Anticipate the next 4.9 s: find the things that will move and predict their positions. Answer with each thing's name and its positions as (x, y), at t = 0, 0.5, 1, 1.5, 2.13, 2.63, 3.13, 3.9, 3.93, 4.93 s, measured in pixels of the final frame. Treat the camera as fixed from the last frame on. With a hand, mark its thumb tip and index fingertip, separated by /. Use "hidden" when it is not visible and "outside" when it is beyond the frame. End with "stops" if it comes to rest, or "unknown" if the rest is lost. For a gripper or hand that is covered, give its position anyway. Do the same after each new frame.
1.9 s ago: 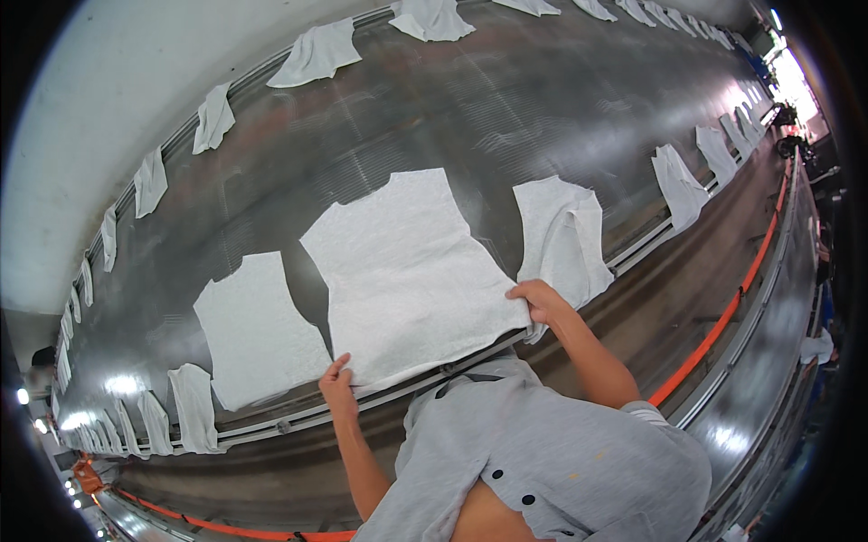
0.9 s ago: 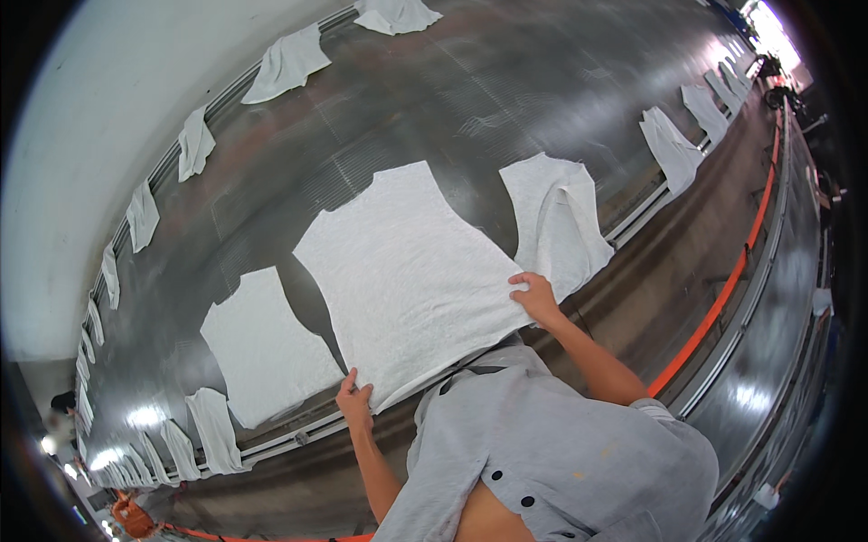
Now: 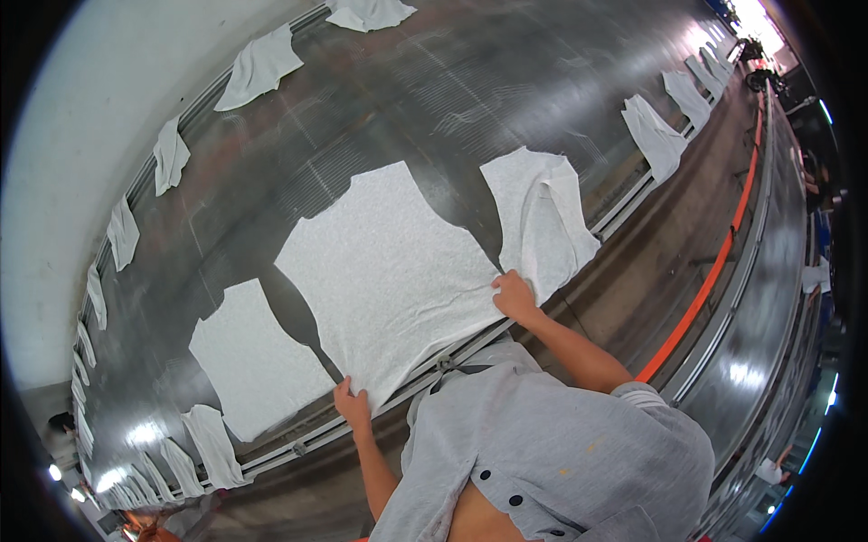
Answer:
light grey shirt panel: (384, 279) (381, 266) (378, 263) (368, 256) (369, 261) (376, 261) stops
light grey shirt panel: (540, 220) (540, 220) (540, 220) (540, 220) (540, 220) (535, 220) (549, 221) (591, 213) (587, 208) (516, 154)
left hand: (361, 390)/(349, 376) (400, 364)/(387, 360) (481, 317)/(469, 282) (382, 268)/(352, 254) (447, 298)/(425, 268) (475, 295)/(473, 301) (509, 244)/(515, 243) (519, 260)/(519, 270) (513, 249)/(511, 261) (463, 202)/(443, 189)
right hand: (502, 292)/(499, 287) (483, 297)/(490, 292) (473, 239)/(473, 231) (398, 247)/(392, 224) (435, 271)/(438, 240) (572, 226)/(578, 221) (593, 207)/(580, 210) (618, 145)/(612, 148) (612, 139)/(605, 141) (558, 116)/(557, 121)

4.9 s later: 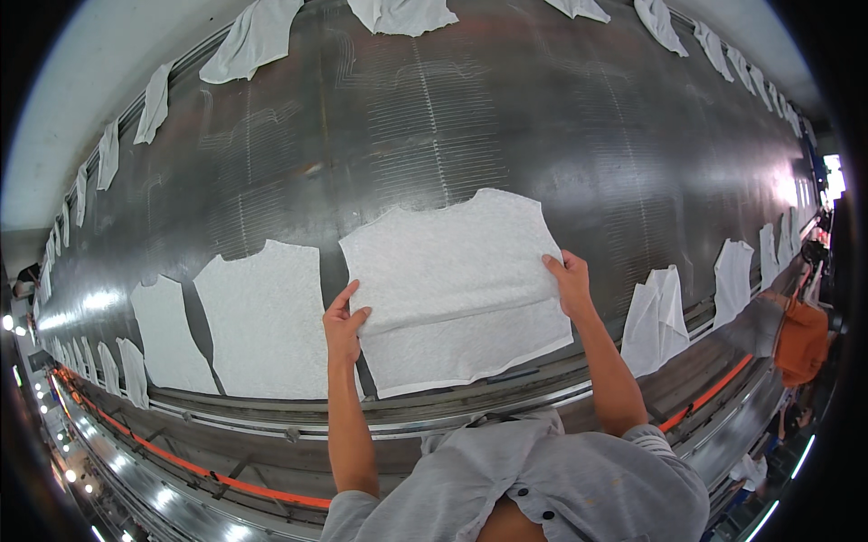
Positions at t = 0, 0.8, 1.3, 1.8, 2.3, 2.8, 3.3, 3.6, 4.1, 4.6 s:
light grey shirt panel: (454, 289) (455, 292) (455, 289) (451, 292) (453, 294) (444, 285) (456, 280) (452, 282) (454, 286) (474, 342)
left hand: (368, 312)/(358, 283) (369, 318)/(358, 290) (370, 316)/(361, 287) (375, 310)/(362, 290) (428, 237)/(401, 209) (531, 260)/(527, 225) (535, 267)/(535, 233) (531, 245)/(524, 211) (376, 354)/(363, 359) (358, 401)/(351, 374)
right hand: (545, 258)/(543, 261) (537, 273)/(534, 273) (534, 265)/(539, 254) (540, 266)/(544, 257) (540, 274)/(547, 261) (535, 278)/(544, 261) (534, 286)/(544, 268) (550, 292)/(560, 277) (554, 320)/(559, 317) (589, 348)/(588, 336)

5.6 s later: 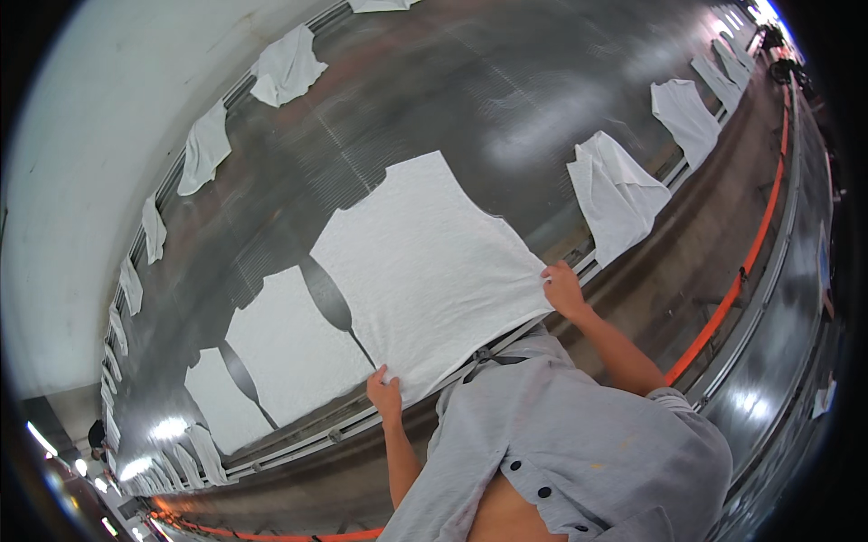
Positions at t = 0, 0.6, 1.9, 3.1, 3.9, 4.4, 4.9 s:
light grey shirt panel: (423, 271) (416, 256) (416, 251) stops
light grey shirt panel: (614, 194) (614, 194) (614, 194) (607, 197) (566, 130) (550, 143) (553, 149)
left hand: (395, 380)/(384, 368) (424, 358)/(412, 358) (394, 281)/(358, 275) (572, 245)/(563, 232) (495, 164)/(477, 146) (501, 185)/(481, 174) (504, 191)/(484, 179)
right hand: (548, 282)/(544, 276) (514, 277)/(522, 278) (548, 237)/(550, 234) (653, 179)/(645, 183) (601, 77)/(602, 81) (592, 103)/(592, 107) (596, 106)/(595, 111)

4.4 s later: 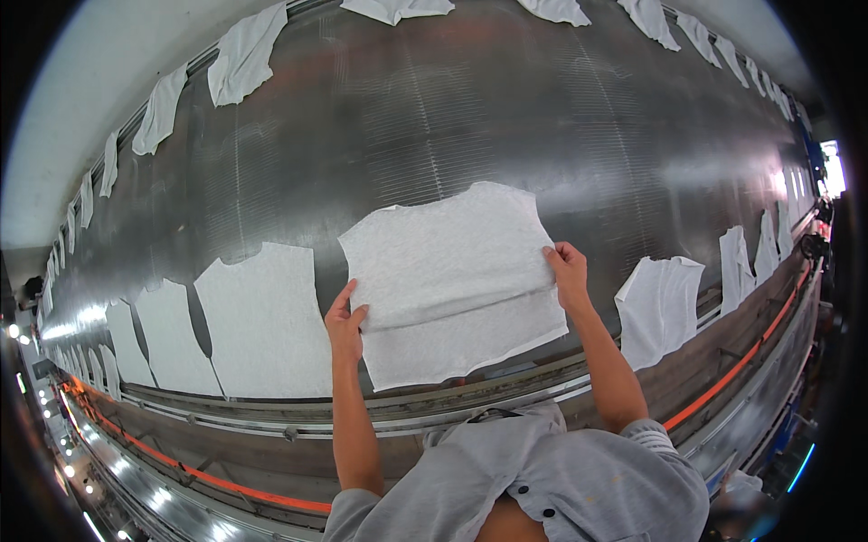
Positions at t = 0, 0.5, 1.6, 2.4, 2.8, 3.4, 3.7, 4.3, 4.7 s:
left hand: (366, 309)/(356, 282) (369, 313)/(360, 286) (376, 315)/(367, 292) (427, 236)/(401, 205) (510, 276)/(506, 245) (469, 202)/(465, 201) (464, 196)/(460, 194) (364, 281)/(357, 277) (376, 348)/(370, 354)
right hand: (546, 249)/(544, 253) (547, 257)/(544, 260) (543, 267)/(542, 269) (538, 268)/(538, 269) (534, 264)/(535, 263) (530, 221)/(532, 226) (531, 219)/(534, 222) (559, 276)/(563, 272) (551, 299)/(555, 300)

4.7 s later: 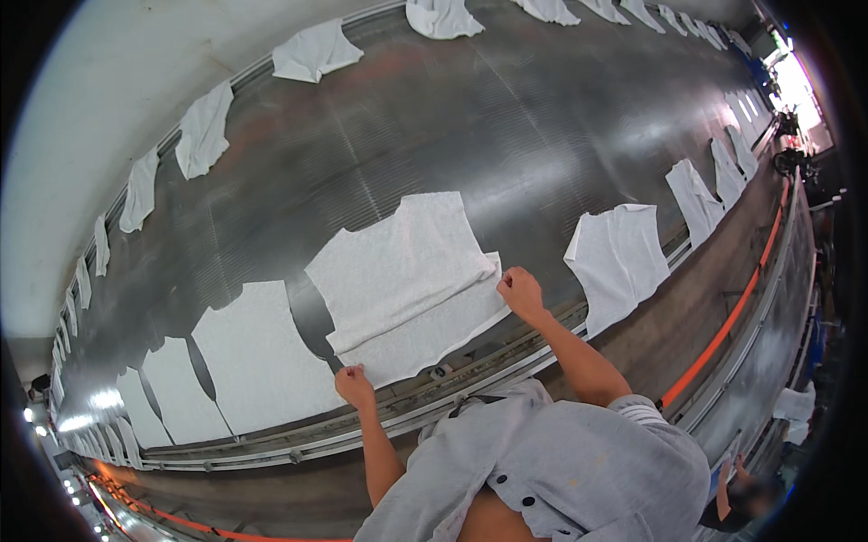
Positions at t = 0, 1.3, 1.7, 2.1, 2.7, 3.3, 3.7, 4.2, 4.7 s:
light grey shirt panel: (407, 285) (411, 317) (413, 312) (410, 309) (406, 290) (412, 295) (415, 301) stops
left hand: (359, 367)/(355, 373) (365, 419)/(356, 407) (366, 416)/(357, 403) (368, 414)/(360, 402) (402, 388)/(395, 388) (333, 258)/(330, 256) (338, 253)/(336, 250) (329, 252)/(326, 253) (341, 247)/(338, 245)
right hand: (503, 281)/(508, 281) (533, 327)/(538, 325) (527, 329)/(531, 324) (523, 331)/(532, 321) (508, 333)/(518, 332) (435, 217)/(434, 215) (418, 211)/(416, 208) (423, 206)/(423, 202) (421, 204)/(425, 202)

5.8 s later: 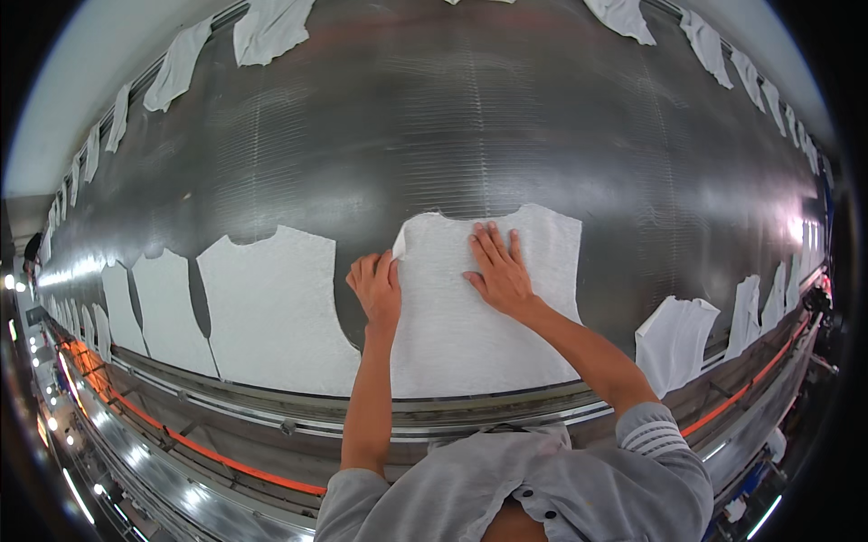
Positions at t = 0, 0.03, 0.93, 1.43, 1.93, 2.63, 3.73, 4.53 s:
light grey shirt panel: (481, 305) (480, 306) (469, 309) (483, 297) (473, 292) (471, 297) (475, 286) (476, 292)
left hand: (392, 266)/(385, 255) (390, 262)/(383, 252) (381, 253)/(368, 240) (476, 290)/(472, 275) (505, 362)/(507, 337) (536, 274)/(522, 223) (532, 336)/(540, 289) (443, 337)/(401, 320)
right hand: (464, 278)/(471, 239) (462, 280)/(467, 242) (409, 258)/(419, 218) (553, 289)/(562, 274) (567, 278)/(572, 275) (564, 239)/(569, 241) (563, 351)/(572, 347) (603, 395)/(604, 388)

